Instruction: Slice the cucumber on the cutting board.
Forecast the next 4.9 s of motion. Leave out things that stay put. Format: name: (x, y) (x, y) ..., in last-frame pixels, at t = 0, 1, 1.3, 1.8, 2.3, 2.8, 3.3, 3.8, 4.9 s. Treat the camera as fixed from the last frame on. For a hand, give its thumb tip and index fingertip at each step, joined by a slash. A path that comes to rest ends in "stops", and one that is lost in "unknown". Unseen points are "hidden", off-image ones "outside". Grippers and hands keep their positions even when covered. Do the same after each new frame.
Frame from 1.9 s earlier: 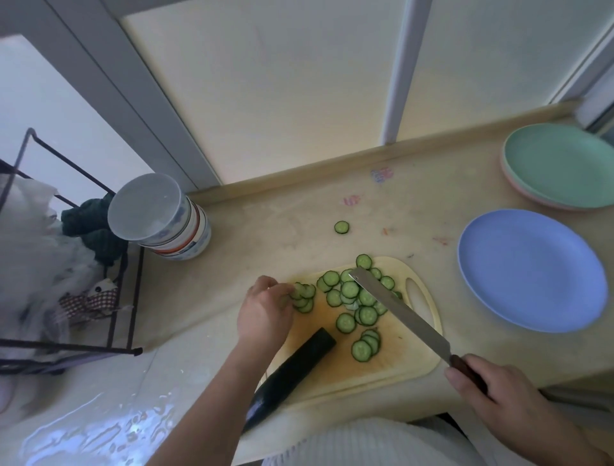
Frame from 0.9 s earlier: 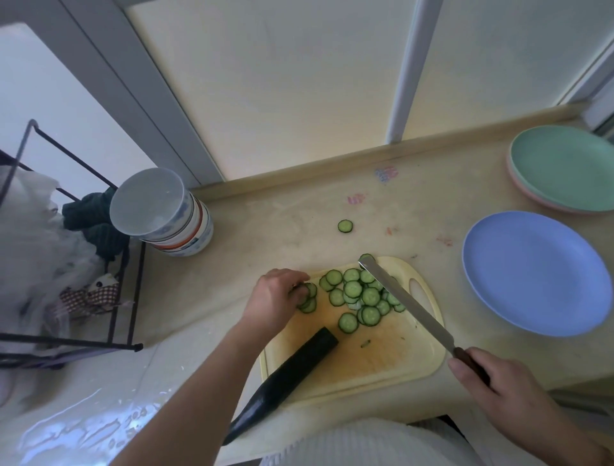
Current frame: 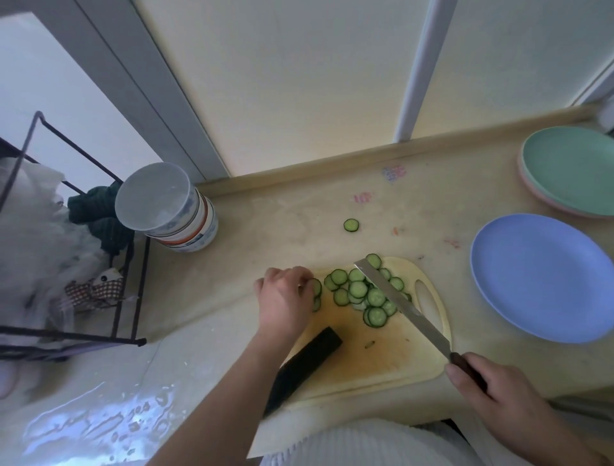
kitchen knife with brown handle: (420, 325) (368, 359) (367, 357) (360, 351) (379, 346) (378, 342) (369, 335) (355, 348) (383, 366)
long dark green cucumber: (296, 373) (286, 380) stops
round cucumber slice: hidden hidden hidden hidden hidden hidden (351, 313) (336, 321) (301, 289)
left hand: (307, 280)/(309, 278) (333, 345)/(339, 338) (336, 346)/(339, 336) (333, 350)/(339, 334) (326, 327)/(321, 310) (299, 286)/(301, 277) (291, 276)/(293, 266) (337, 315)/(328, 319) (333, 351)/(341, 337)
right hand: (457, 371)/(469, 384) (403, 379)/(426, 410) (399, 376)/(426, 410) (382, 375)/(404, 406) (413, 372)/(438, 403) (411, 369)/(440, 397) (411, 373)/(441, 375) (396, 376)/(427, 371) (430, 400)/(447, 423)

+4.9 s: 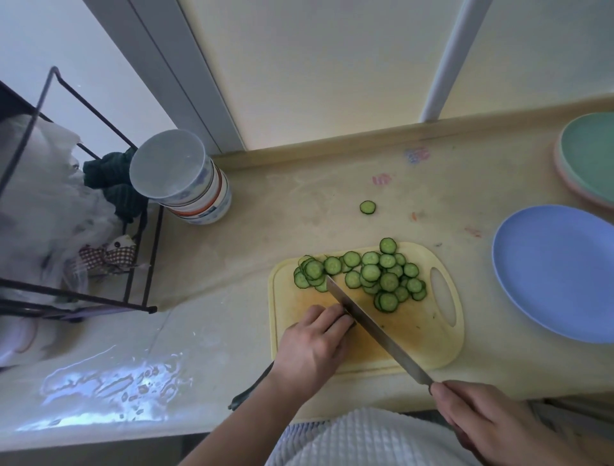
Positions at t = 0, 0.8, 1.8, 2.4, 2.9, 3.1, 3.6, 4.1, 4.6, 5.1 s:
kitchen knife with brown handle: (394, 350) (390, 350) (388, 351) (376, 346) (380, 346) (381, 346) (370, 341) (380, 347) (374, 346) (379, 348)
right hand: (444, 388)/(457, 412) (422, 383)/(431, 420) (451, 393)/(442, 402) (401, 367)/(420, 401) (414, 372)/(444, 404) (414, 372)/(443, 405) (394, 366)/(417, 400) (415, 373)/(447, 412) (404, 371)/(431, 405) (414, 372)/(446, 410)

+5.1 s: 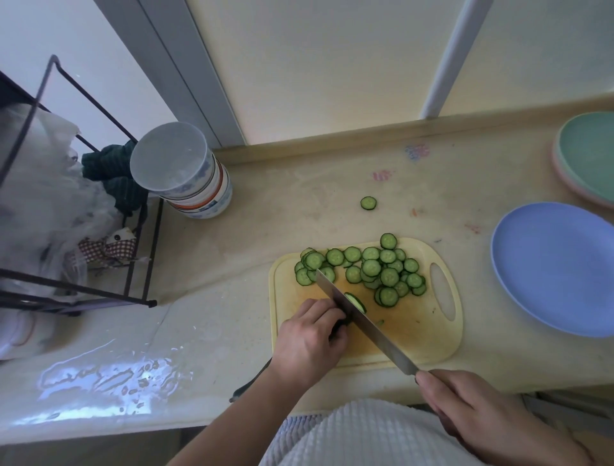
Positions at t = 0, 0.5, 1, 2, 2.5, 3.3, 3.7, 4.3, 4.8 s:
right hand: (416, 364)/(447, 402) (396, 363)/(417, 403) (412, 367)/(443, 404) (398, 359)/(426, 394) (414, 366)/(435, 399) (407, 366)/(436, 403) (401, 368)/(430, 403) (402, 364)/(432, 400) (399, 364)/(422, 400)

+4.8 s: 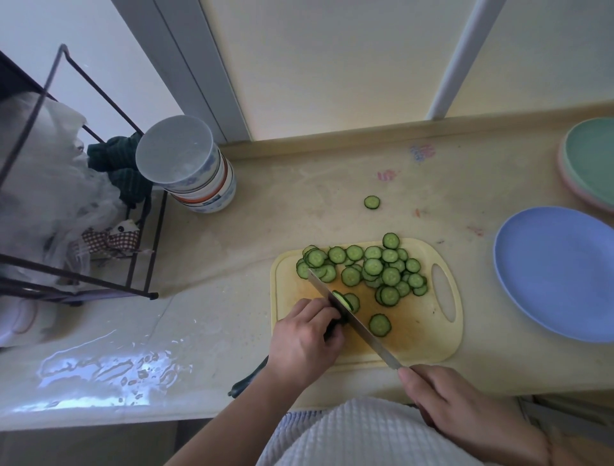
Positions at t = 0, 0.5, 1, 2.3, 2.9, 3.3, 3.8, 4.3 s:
kitchen knife with brown handle: (370, 338) (386, 333) (371, 296) (347, 310) (447, 317) (451, 308) (444, 309) (450, 304)
round cucumber slice: (380, 325) (380, 325) (380, 325) (380, 325) (380, 325) (380, 325) (383, 323) (337, 263)
round cucumber slice: hidden (363, 309) (369, 283) (344, 287) (324, 284) (310, 282) stops
left hand: (336, 322)/(338, 317) (340, 324)/(341, 321) (354, 306)/(355, 291) (349, 277)/(350, 236) (324, 284)/(324, 285) (385, 335)/(366, 303) (376, 324)/(378, 300) (333, 267)/(346, 258)
right hand: (398, 363)/(420, 399) (407, 358)/(438, 382) (401, 332)/(421, 325) (390, 343)/(398, 322) (495, 351)/(515, 356) (500, 357)/(518, 367) (490, 358)/(513, 369) (495, 349)/(512, 364)

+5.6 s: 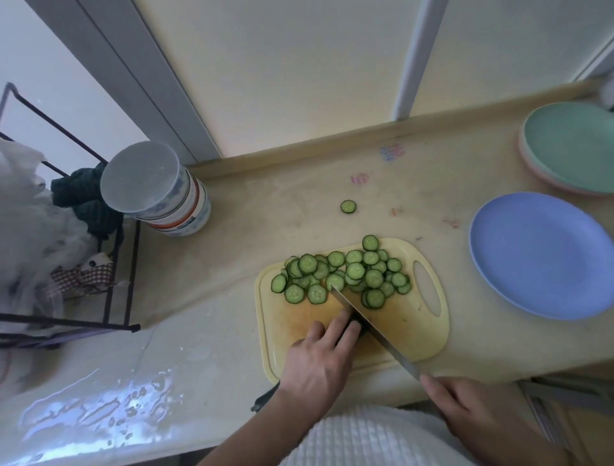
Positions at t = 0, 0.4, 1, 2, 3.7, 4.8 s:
left hand: (346, 355)/(356, 325) (340, 347)/(355, 322) (343, 348)/(356, 326) (346, 339)/(354, 324) stops
right hand: (422, 371)/(444, 413) (437, 382)/(457, 416) (445, 379)/(431, 397) (432, 379)/(446, 423) (447, 376)/(438, 408) (423, 369)/(437, 401)

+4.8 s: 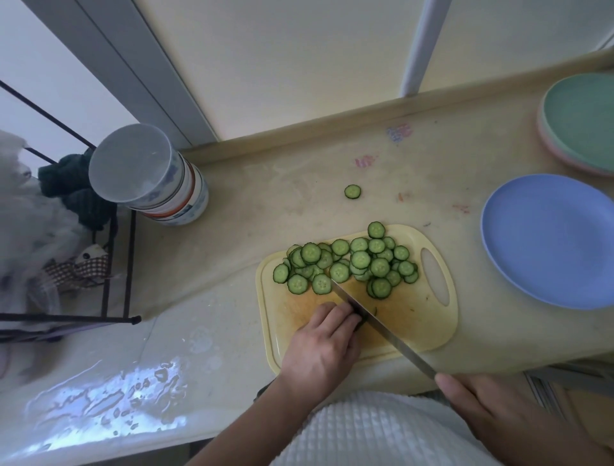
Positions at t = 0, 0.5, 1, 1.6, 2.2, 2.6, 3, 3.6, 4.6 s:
right hand: (433, 363)/(445, 393) (455, 393)/(447, 418) (486, 409)/(442, 390) (430, 375)/(468, 409) (458, 376)/(443, 394) (432, 368)/(447, 396) (453, 379)/(450, 408) (440, 378)/(456, 404) (431, 368)/(466, 409)

